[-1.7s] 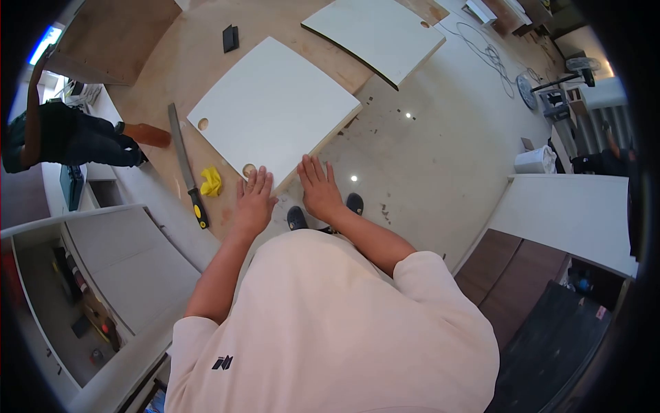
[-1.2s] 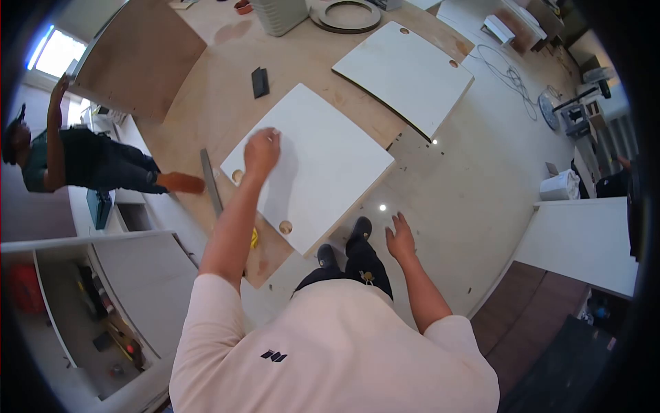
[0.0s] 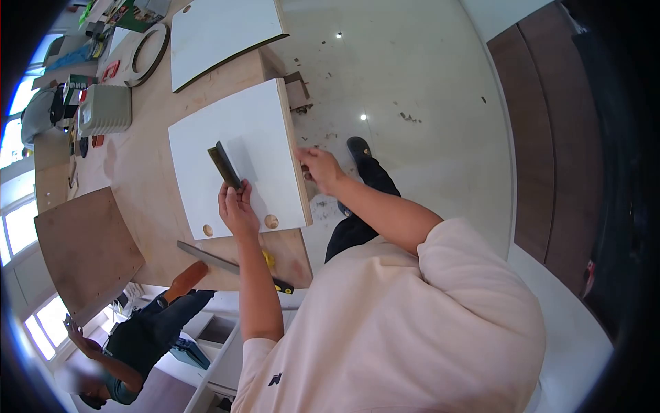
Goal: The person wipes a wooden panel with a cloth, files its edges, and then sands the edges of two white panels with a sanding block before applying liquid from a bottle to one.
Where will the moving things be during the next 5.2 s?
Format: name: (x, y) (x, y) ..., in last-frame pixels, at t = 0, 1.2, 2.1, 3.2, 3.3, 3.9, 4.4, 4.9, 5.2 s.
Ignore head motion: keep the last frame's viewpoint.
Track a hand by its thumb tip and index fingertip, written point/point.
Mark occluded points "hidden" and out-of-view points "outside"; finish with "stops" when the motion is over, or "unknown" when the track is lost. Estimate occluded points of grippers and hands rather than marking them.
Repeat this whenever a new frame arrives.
dark sanding block: (225, 167) (281, 93) (281, 112) (325, 209) (312, 216) (328, 221) (298, 181) (309, 223) (299, 195)
left hand: (230, 189)/(230, 180) (263, 156)/(244, 139) unknown
right hand: (295, 151)/(291, 156) (269, 113)/(286, 88) (274, 135)/(289, 104) (324, 226)/(329, 192) (317, 232)/(313, 198) (338, 234)/(327, 213) (315, 198)/(295, 177) (323, 232)/(303, 220) (314, 209)/(296, 194)

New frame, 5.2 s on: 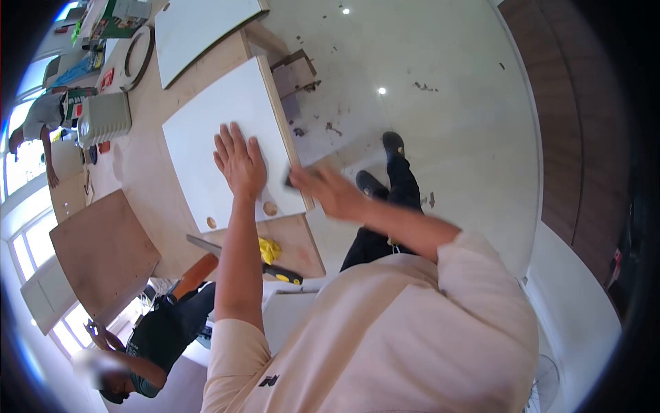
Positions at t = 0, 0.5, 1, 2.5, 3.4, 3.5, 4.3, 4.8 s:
dark sanding block: (298, 179) (281, 126) (275, 84) (275, 109) (305, 204) (298, 181) (335, 224) (390, 181)
right hand: (316, 193)/(293, 178) (297, 142)/(275, 119) (270, 94)/(278, 64) (273, 137)/(286, 97) (301, 221)/(309, 185) (296, 207)/(306, 170) (351, 235)/(341, 214) (401, 185)/(398, 168)

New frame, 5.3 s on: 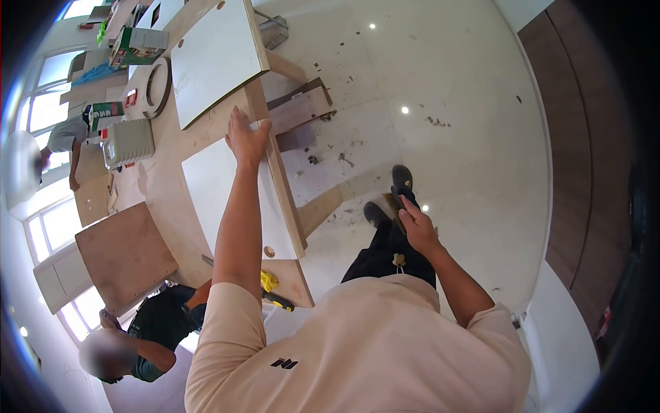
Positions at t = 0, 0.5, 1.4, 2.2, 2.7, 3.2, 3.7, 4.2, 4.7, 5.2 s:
white panel with two hinge holes: (236, 196) (236, 196) (236, 196) (236, 196) (238, 199) (205, 223) (179, 224) (165, 226) (161, 221) (167, 215)
dark sanding block: (396, 209) (383, 153) (193, 132) stops
left hand: (267, 123)/(235, 108) (278, 168)/(250, 156) (295, 257)/(274, 243) (295, 256)/(279, 249) (295, 261)/(293, 255) (232, 310)/(239, 300) (199, 312)/(195, 316) (178, 310)/(178, 314) (177, 309)/(174, 313) (186, 307)/(180, 309)
right hand: (402, 211)/(401, 198) (384, 154)/(383, 140) (180, 161)/(171, 143) (261, 134)/(243, 138) (242, 135)/(248, 128) (171, 150)/(183, 152) (128, 163)/(137, 166) (121, 185)/(102, 179) (183, 280)/(157, 293) (179, 285)/(160, 302)

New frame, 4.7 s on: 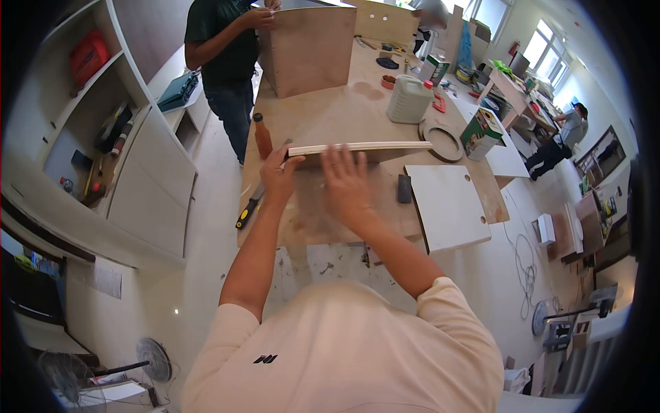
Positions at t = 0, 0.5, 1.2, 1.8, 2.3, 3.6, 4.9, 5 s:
white panel with two hinge holes: (360, 151) (361, 155) (353, 160) (353, 161) (351, 162) (358, 158) (350, 164) (353, 165)
left hand: (299, 155)/(292, 146) (295, 161)/(293, 152) (296, 167)/(291, 156) (292, 167)/(290, 156) (292, 165)/(288, 155) (295, 163)/(288, 151) (297, 168)/(289, 157) (296, 170)/(289, 157)
right hand: (329, 182)/(327, 151) (329, 181)/(320, 154) (431, 172)/(431, 174) (425, 164)/(429, 157) (428, 160)/(426, 158) (420, 155)/(425, 152) (402, 164)/(419, 152) (388, 168)/(408, 153)

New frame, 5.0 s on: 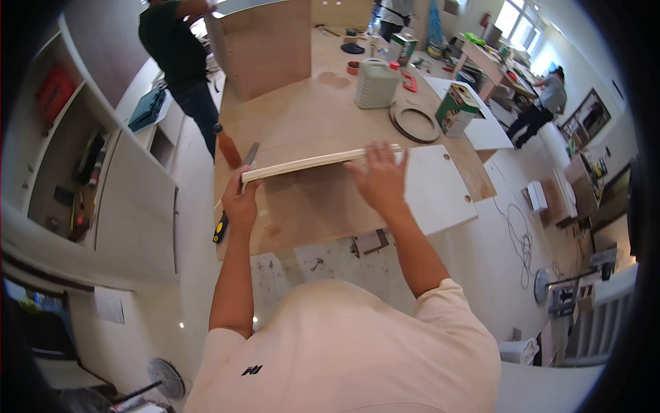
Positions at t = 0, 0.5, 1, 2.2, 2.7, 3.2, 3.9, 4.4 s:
white panel with two hinge holes: (320, 162) (317, 164) (320, 203) (322, 208) stops
plastic bottle of amber liquid: (229, 149) (229, 149) (229, 149) (229, 149) (229, 149) (229, 139) (377, 322) (418, 292)
left hand: (256, 179)/(247, 168) (254, 185)/(227, 168) (275, 256)/(269, 239) (145, 323)/(132, 314) (214, 206)/(196, 191) (239, 142)/(232, 139) (282, 261)/(276, 261) (278, 272)/(291, 252)
right hand: (350, 165)/(371, 144) (251, 215)/(253, 179) (396, 215)/(386, 218) (160, 293)/(169, 298) (258, 240)/(252, 231) (314, 236)/(312, 234) (391, 329)/(381, 319) (429, 293)/(424, 287)

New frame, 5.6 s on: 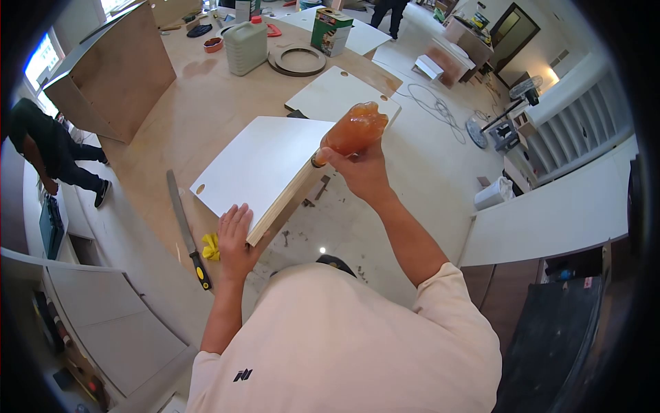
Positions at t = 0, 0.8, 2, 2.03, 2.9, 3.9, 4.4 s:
white panel with two hinge holes: (263, 170) (259, 170) (260, 168) (260, 168) (254, 157) stops
plastic bottle of amber liquid: (354, 132) (353, 99) (358, 95) (361, 92) (376, 98) (399, 100) (369, 145)
left hand: (264, 232)/(250, 212) (259, 230)/(248, 210) (256, 230)/(248, 208) (255, 230)/(248, 209) (246, 214)/(235, 194) stops
right hand: (326, 151)/(346, 126) (335, 113)/(356, 94) (344, 109)/(365, 85) (348, 106)/(369, 83) (351, 104)/(371, 92) (383, 99)/(399, 94) (340, 150)/(354, 134)

